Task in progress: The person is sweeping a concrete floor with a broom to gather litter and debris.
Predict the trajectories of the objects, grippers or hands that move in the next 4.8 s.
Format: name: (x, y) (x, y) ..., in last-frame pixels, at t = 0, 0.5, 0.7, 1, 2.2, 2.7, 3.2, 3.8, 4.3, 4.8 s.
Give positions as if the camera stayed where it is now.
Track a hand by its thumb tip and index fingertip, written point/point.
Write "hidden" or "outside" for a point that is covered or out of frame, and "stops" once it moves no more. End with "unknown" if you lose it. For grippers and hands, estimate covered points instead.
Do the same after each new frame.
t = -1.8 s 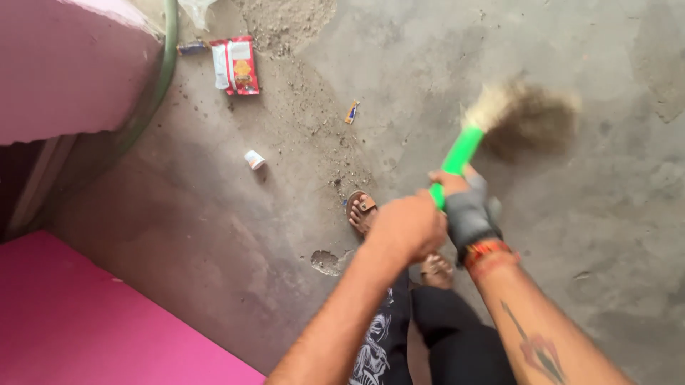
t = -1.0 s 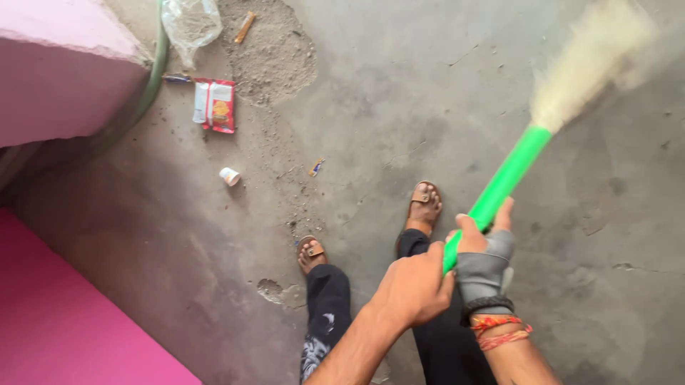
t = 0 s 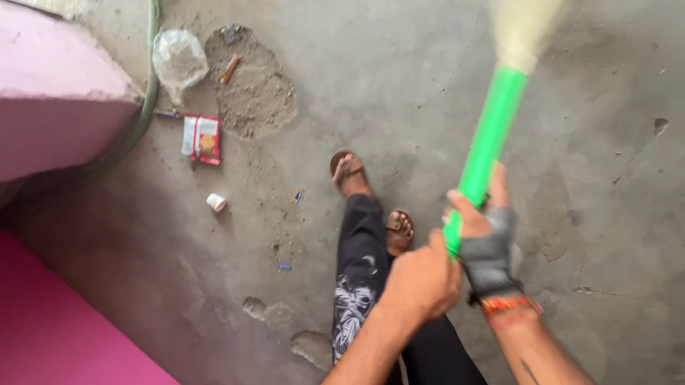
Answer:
grass broom with green handle: (508, 80) (483, 6) outside outside outside outside outside outside outside outside
left hand: (449, 252)/(428, 240) (457, 135)/(440, 137) (407, 116)/(389, 119) (442, 139)/(418, 126) (676, 147)/(642, 129) outside outside outside outside outside
right hand: (452, 190)/(478, 158) (443, 108)/(459, 82) (359, 74)/(357, 70) (418, 96)/(432, 69) (674, 66)/(677, 52) outside outside outside outside outside

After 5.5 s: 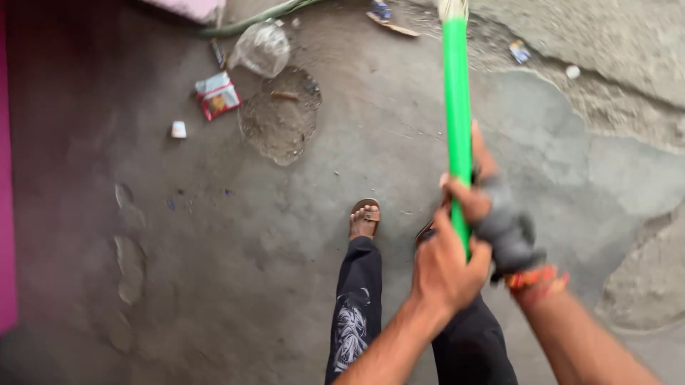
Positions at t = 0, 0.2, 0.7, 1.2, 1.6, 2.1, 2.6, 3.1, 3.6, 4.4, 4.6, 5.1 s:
grass broom with green handle: (455, 32) (335, 145) (356, 218) (335, 73) (269, 221) (293, 127) (181, 262) (281, 52) (188, 193) (197, 171) (193, 180) (52, 212)
red and white snack packet: (217, 95) (217, 95) hidden hidden hidden hidden hidden (203, 69) (322, 125) stops
left hand: (472, 240)/(443, 212) (426, 311)/(405, 292) (448, 321)/(439, 312) (360, 212)/(376, 217) (320, 317)/(335, 327) (298, 222)/(315, 239) (249, 315)/(265, 308) (293, 160)/(316, 171) (233, 305)/(244, 294) (190, 248)/(210, 254) (182, 252)/(204, 260) (105, 264)/(116, 256)
right hand: (441, 180)/(468, 122) (379, 272)/(382, 216) (403, 286)/(400, 252) (367, 188)/(368, 168) (300, 264)/(312, 250) (318, 160)/(329, 153) (220, 292)/(222, 262) (313, 102)/(328, 73) (202, 259)/(210, 225) (228, 200)/(235, 196) (222, 206)/(235, 200) (94, 233)/(84, 213)

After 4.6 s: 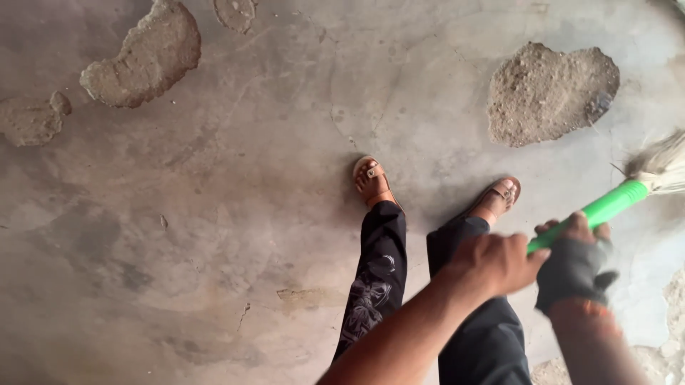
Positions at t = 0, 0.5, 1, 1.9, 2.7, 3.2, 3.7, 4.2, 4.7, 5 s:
grass broom with green handle: (632, 192) outside (628, 106) (403, 142) (556, 222) outside (634, 218) outside (655, 227) outside
crumpled blue wrapper: (611, 99) (611, 99) (611, 99) (611, 99) (611, 99) (611, 99) (611, 99) (611, 99) (611, 99) (619, 88)
left hand: (541, 253)/(513, 258) (380, 160)/(370, 144) (583, 176)/(552, 202) (424, 269)/(436, 267) (541, 350)/(522, 348) outside (604, 339)/(585, 346) outside (629, 341)/(617, 352) outside
right hand: (571, 215)/(579, 216) (347, 74)/(364, 33) (598, 139)/(603, 142) (420, 219)/(419, 181) (539, 282)/(545, 270) outside (600, 274)/(601, 257) outside (628, 282)/(625, 262) outside

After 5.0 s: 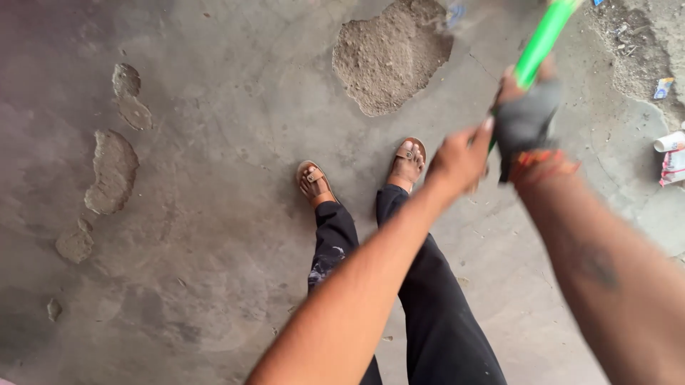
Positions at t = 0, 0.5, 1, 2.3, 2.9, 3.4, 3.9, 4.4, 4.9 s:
grass broom with green handle: (558, 15) (412, 145) outside outside (582, 348) hidden hidden hidden hidden
crumpled blue wrapper: (455, 15) outside stops
left hand: (489, 129)/(492, 145) (429, 304)/(420, 284) (500, 121)/(501, 142) outside unknown
right hand: (503, 74)/(514, 64) (406, 231)/(432, 199) (522, 55)/(542, 42) outside/(342, 290) (539, 219)/(513, 189) unknown

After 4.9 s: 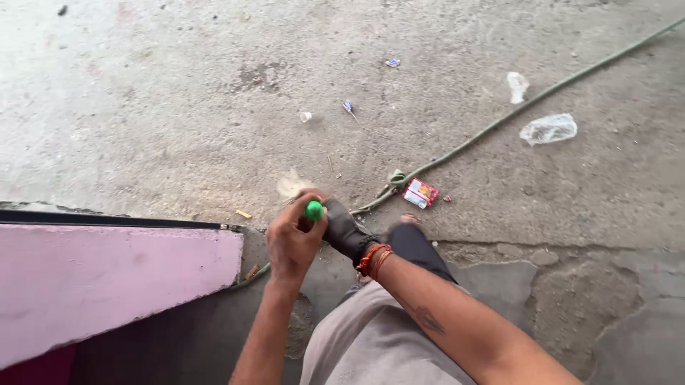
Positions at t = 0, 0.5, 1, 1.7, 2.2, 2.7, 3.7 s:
grass broom with green handle: (308, 204) (409, 146) (449, 115) (440, 82) (370, 118) (375, 121) (383, 127)
green hose: (397, 181) (397, 181) (397, 181) (397, 181) (397, 181) (400, 186) (423, 218)
left hand: (326, 214)/(319, 199) (431, 143)/(416, 131) (481, 103)/(469, 91) (432, 92)/(422, 86) (358, 127)/(353, 132) unknown
right hand: (308, 206)/(299, 200) (397, 164)/(387, 151) (435, 132)/(422, 121) (443, 125)/(439, 112) (449, 156)/(448, 154) (423, 181)/(417, 169) (458, 209)/(458, 205)

